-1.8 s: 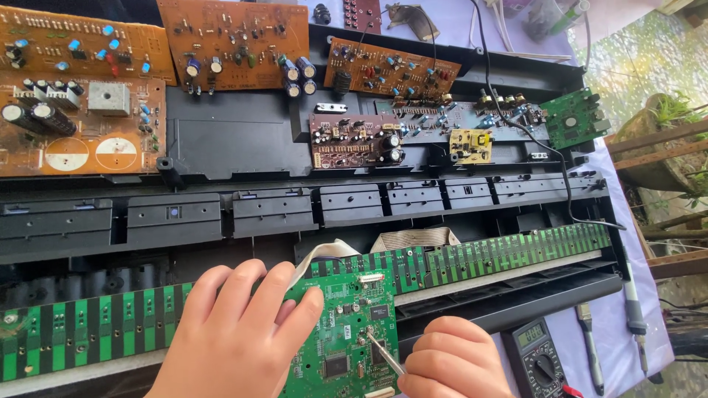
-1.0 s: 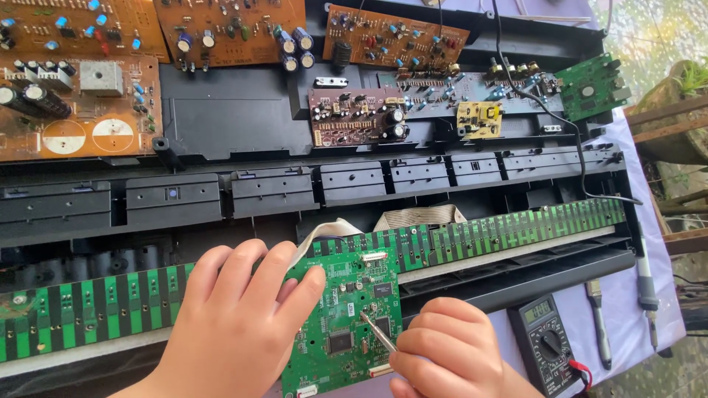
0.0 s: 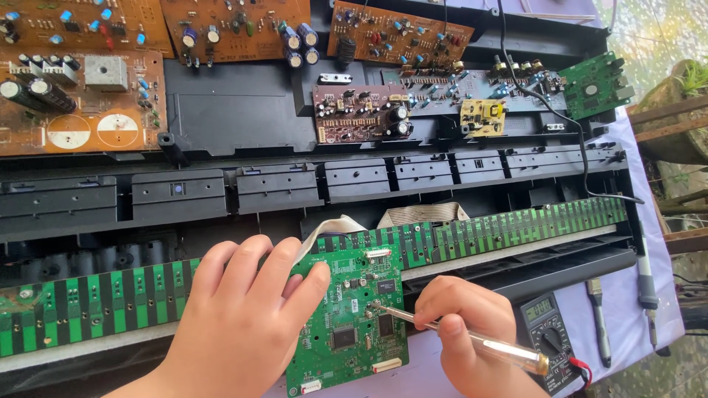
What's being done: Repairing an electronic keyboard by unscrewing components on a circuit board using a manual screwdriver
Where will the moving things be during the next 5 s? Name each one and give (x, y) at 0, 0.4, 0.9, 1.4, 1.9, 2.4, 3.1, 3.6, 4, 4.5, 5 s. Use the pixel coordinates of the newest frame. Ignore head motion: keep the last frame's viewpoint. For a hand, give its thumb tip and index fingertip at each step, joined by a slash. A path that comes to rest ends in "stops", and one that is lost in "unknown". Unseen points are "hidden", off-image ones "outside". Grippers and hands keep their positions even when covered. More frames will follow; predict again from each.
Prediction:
right hand: (450, 317)/(420, 326) (445, 331)/(419, 333) (437, 327)/(416, 333) (454, 315)/(425, 329) (453, 306)/(429, 328) (456, 293)/(439, 325) (423, 317)/(439, 338) (404, 313)/(438, 326) (413, 301)/(449, 317) (416, 301)/(453, 321) (406, 311)/(445, 335)

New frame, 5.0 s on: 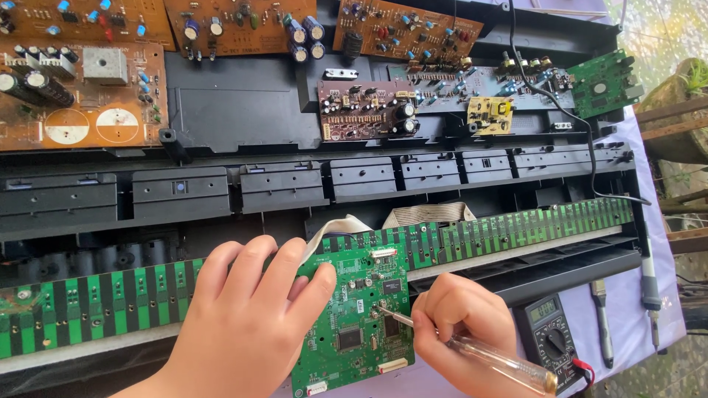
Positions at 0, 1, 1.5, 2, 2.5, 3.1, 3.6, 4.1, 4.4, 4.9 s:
clear-handled screwdriver: (467, 346) (385, 337) (384, 341) (384, 342) (428, 360) (463, 340) (466, 346) (473, 358) (473, 355) (474, 340)
right hand: (412, 313)/(452, 339) (381, 360)/(401, 375) (384, 359)/(416, 381) (381, 360)/(406, 380) (397, 336)/(435, 360) (408, 315)/(447, 336) (411, 322)/(450, 342) (410, 333)/(454, 348) (414, 323)/(458, 343) (419, 307)/(460, 332)

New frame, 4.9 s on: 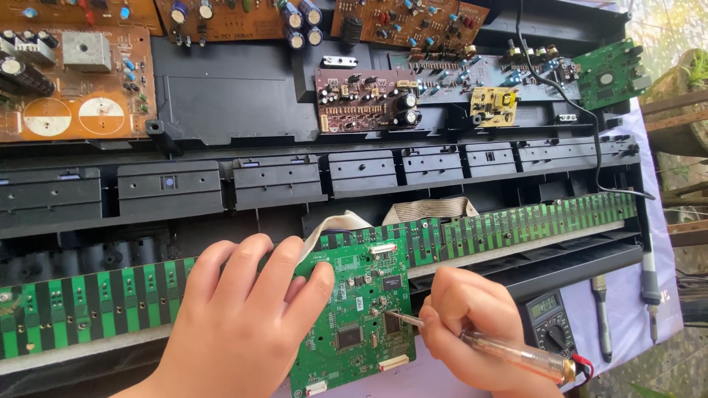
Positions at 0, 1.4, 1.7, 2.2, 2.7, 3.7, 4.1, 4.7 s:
clear-handled screwdriver: (479, 342) (486, 363) (485, 379) (490, 372) (455, 373) (478, 362) (477, 374) (472, 375)
right hand: (421, 306)/(465, 333) (423, 329)/(472, 349) (419, 351)/(471, 364) (420, 339)/(471, 354) (409, 341)/(457, 364) (423, 322)/(471, 349) (423, 338)/(473, 358) (413, 345)/(465, 361)

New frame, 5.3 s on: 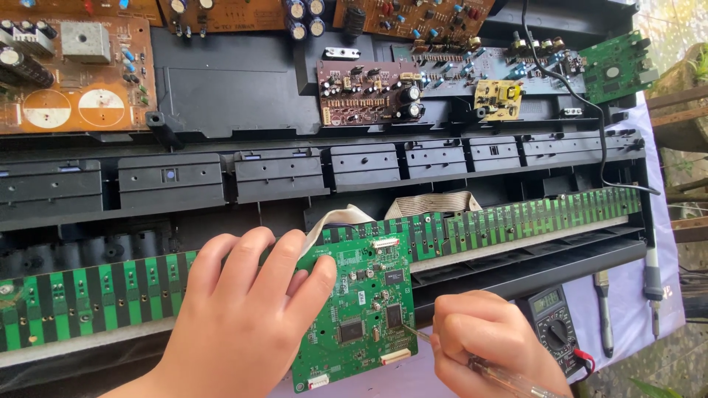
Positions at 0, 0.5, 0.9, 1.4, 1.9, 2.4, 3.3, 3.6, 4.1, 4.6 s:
clear-handled screwdriver: (485, 368) (457, 369) (432, 366) (463, 357) (474, 363) (464, 374) (424, 367) (416, 357) (393, 351) (385, 360)
right hand: (431, 336)/(477, 353) (411, 337)/(458, 363) (409, 348)/(467, 376) (414, 325)/(459, 351) (424, 326)/(472, 352) (427, 343)/(475, 371) (403, 368)/(447, 380) (401, 355)/(443, 373) (388, 372)/(427, 380) (385, 375)/(414, 382)

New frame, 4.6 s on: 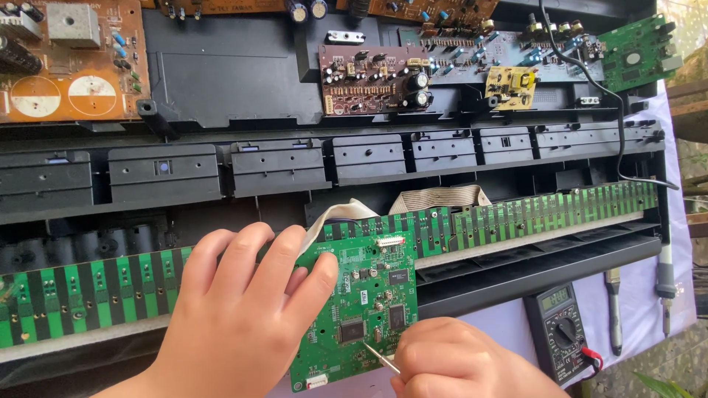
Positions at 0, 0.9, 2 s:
clear-handled screwdriver: (387, 364) (458, 359) (511, 349)
right hand: (387, 381)/(418, 388) (405, 338)/(440, 351) (437, 338)/(475, 347)

